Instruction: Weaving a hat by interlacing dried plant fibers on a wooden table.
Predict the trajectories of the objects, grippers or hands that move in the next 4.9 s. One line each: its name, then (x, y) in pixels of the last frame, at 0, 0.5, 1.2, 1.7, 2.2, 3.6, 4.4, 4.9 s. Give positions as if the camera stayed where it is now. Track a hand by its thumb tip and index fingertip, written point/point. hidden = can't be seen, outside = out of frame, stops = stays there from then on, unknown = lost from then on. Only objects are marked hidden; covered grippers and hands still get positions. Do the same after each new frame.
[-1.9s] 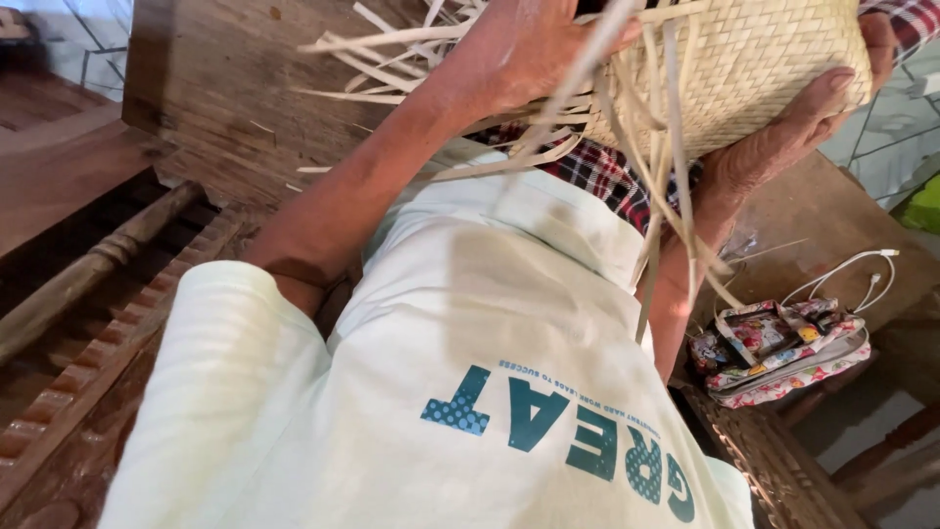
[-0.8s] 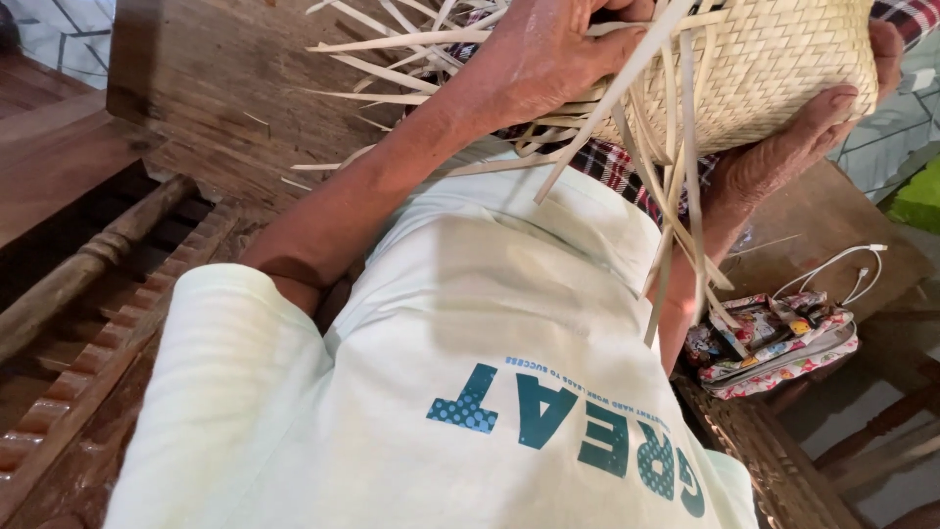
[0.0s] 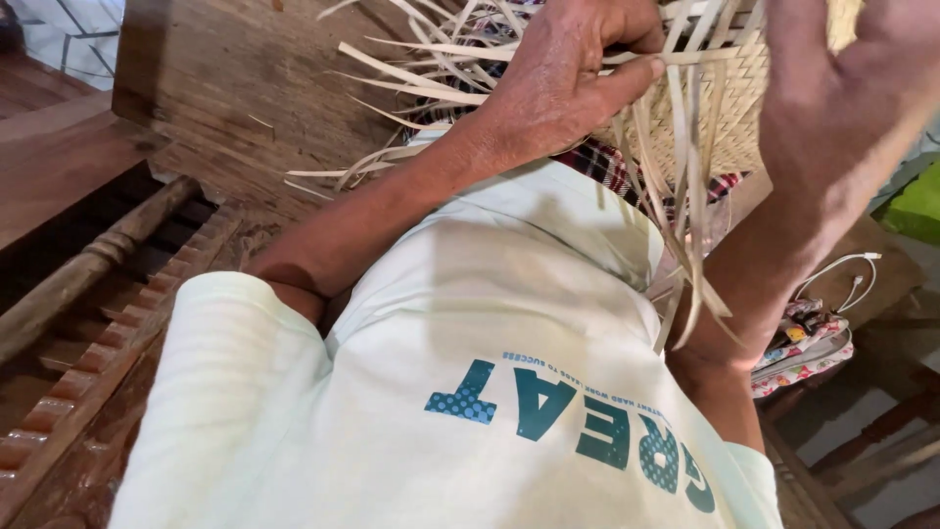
partly woven straw hat with loose fiber ends: (734, 81) (735, 82) (760, 81) (763, 79) (756, 75) (739, 89) (760, 79) (760, 81)
left hand: (644, 65)/(623, 74) (650, 65)/(627, 75) (648, 61)/(641, 78) (643, 53)/(613, 77) (667, 56)/(635, 75) (638, 66)/(627, 68) (638, 58)/(612, 63) (659, 45)/(607, 59)
right hand: outside (676, 31)/(706, 63) (718, 42)/(701, 55) (623, 161)/(614, 167) (679, 120)/(673, 122) outside/(762, 23) (701, 96)/(685, 109) (662, 114)/(663, 119)

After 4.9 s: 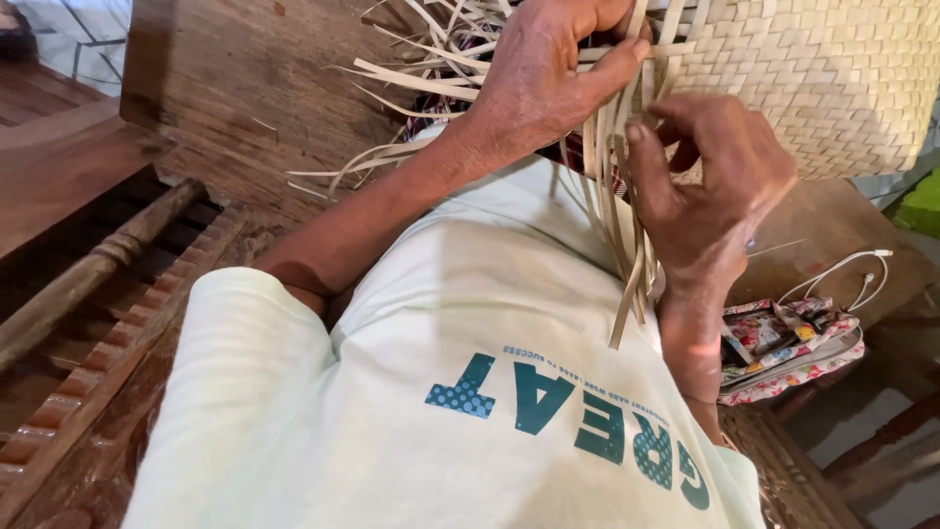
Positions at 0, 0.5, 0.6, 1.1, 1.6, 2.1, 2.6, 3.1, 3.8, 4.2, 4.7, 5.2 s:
partly woven straw hat with loose fiber ends: (742, 76) (742, 72) (742, 75) (730, 84) (740, 75) (742, 74) outside (801, 49) (889, 31) outside outside (862, 2)
left hand: (642, 42)/(590, 57) (634, 35)/(598, 56) (634, 43)/(603, 59) (635, 44)/(580, 54) (634, 26)/(613, 41) (664, 33)/(646, 55) (616, 38)/(597, 74) (587, 117)/(581, 141) (635, 84)/(597, 114) (694, 82)/(700, 63) (722, 52)/(654, 73) (676, 5)/(677, 20)
right hand: (647, 111)/(649, 116) (652, 122)/(644, 133) (657, 132)/(638, 133) outside/(738, 35) outside/(670, 15) (631, 25)/(638, 10) (613, 63)/(628, 67) (587, 172)/(599, 141) (644, 156)/(648, 123) (698, 5)/(713, 8) (722, 12)/(742, 23) (652, 135)/(653, 118)

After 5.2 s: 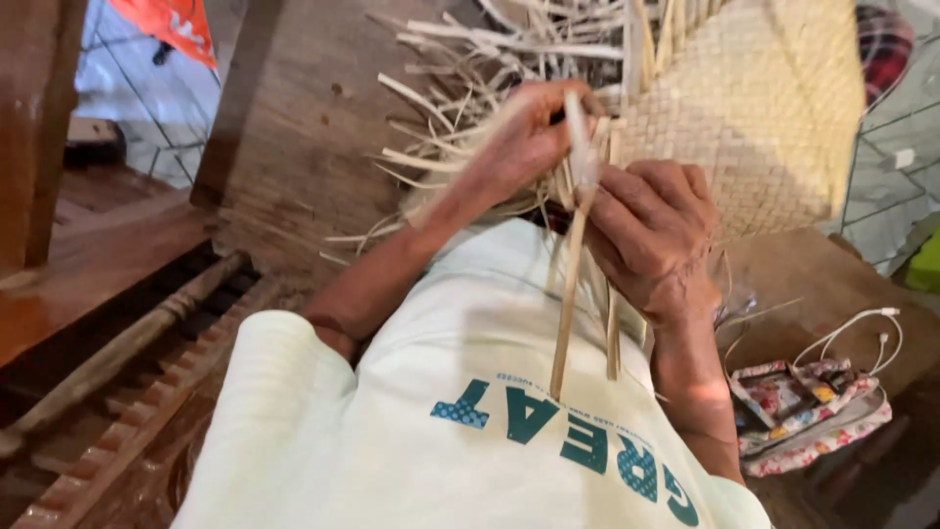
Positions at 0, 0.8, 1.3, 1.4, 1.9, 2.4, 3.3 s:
partly woven straw hat with loose fiber ends: (705, 118) (707, 126) (701, 133) (701, 134) (699, 139) (710, 135) (708, 136)
left hand: (599, 120)/(603, 129) (618, 122)/(599, 140) (617, 120)/(607, 126) (624, 121)/(603, 133) (632, 122)/(619, 119) (639, 114)/(618, 106) (642, 122)/(624, 105)
right hand: (583, 200)/(586, 190) (608, 145)/(625, 142) (669, 89)/(672, 97) (665, 95)/(669, 109) (627, 131)/(641, 133) (643, 200)/(619, 190) (606, 195)/(610, 190)

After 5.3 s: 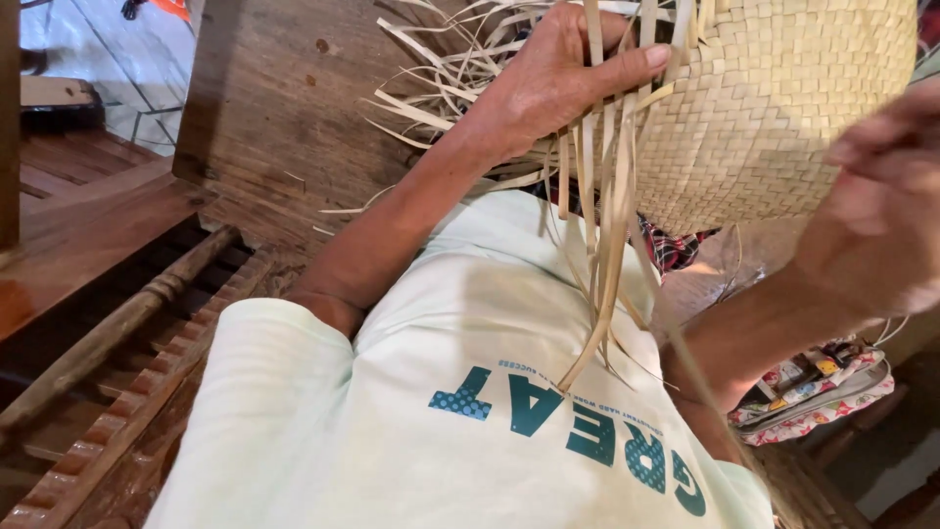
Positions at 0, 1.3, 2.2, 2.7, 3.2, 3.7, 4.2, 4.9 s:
partly woven straw hat with loose fiber ends: (734, 106) (731, 99) (726, 102) (725, 101) (717, 102) (703, 102) (702, 99) (695, 100)
left hand: (671, 58)/(600, 94) (601, 102)/(583, 99) (590, 81)/(561, 100) (589, 82)/(551, 107) (587, 83)/(553, 101) (586, 84)/(561, 106) (565, 88)/(542, 99) (573, 79)/(556, 103)
right hand: (871, 158)/(859, 121) (604, 161)/(604, 154) (607, 160)/(608, 148) (622, 253)/(619, 223) outside/(879, 305) (596, 52)/(602, 33) (606, 14)/(590, 52) (564, 164)/(562, 162)

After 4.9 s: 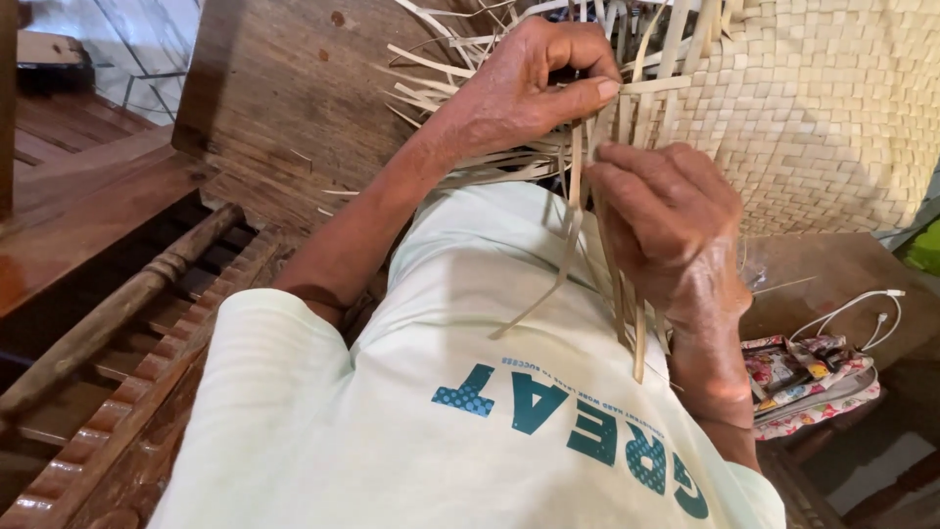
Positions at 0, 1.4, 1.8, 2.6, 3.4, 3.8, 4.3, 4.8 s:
partly woven straw hat with loose fiber ends: (749, 115) (725, 110) (729, 108) (758, 103) (761, 99) (753, 100) (750, 100) (731, 108)
left hand: (622, 83)/(597, 106) (611, 62)/(591, 77) (609, 67)/(606, 70) (625, 73)/(629, 76) (629, 58)/(574, 77) (639, 62)/(572, 82) (633, 60)/(574, 83) (630, 60)/(564, 72)
right hand: (601, 170)/(598, 167) outside/(683, 15) (633, 16)/(641, 34) (640, 33)/(637, 46) (592, 143)/(591, 147) (663, 96)/(662, 90) (613, 112)/(622, 118) outside/(724, 35)

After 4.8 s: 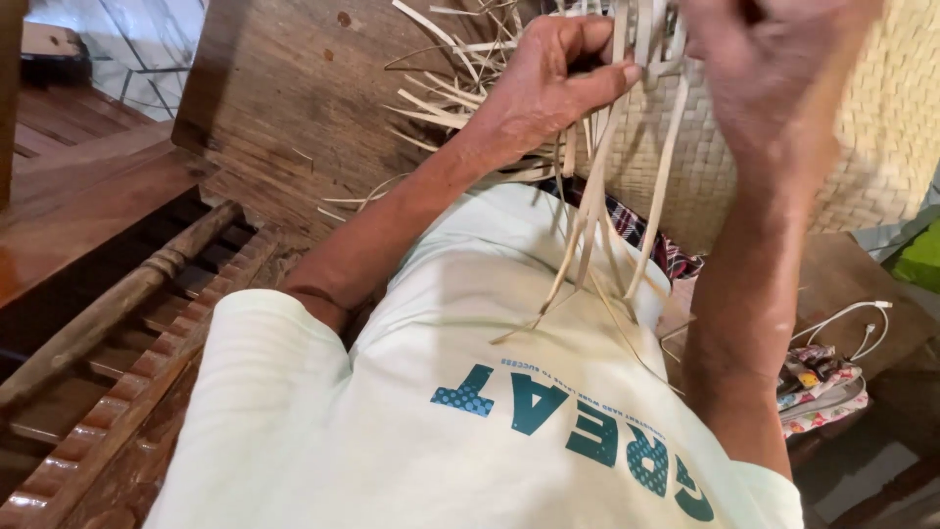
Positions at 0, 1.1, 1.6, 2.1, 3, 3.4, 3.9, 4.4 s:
partly woven straw hat with loose fiber ends: (742, 115) (738, 120) (743, 111) (766, 95) (748, 109) (753, 111) (752, 109) (752, 101)
left hand: (645, 65)/(579, 75) (661, 79)/(667, 89) (662, 79)/(644, 91) (669, 59)/(652, 64) (667, 63)/(659, 50) (680, 59)/(684, 46) (686, 57)/(642, 59) (687, 44)/(671, 44)
right hand: outside/(735, 43) (680, 46)/(691, 40) unknown

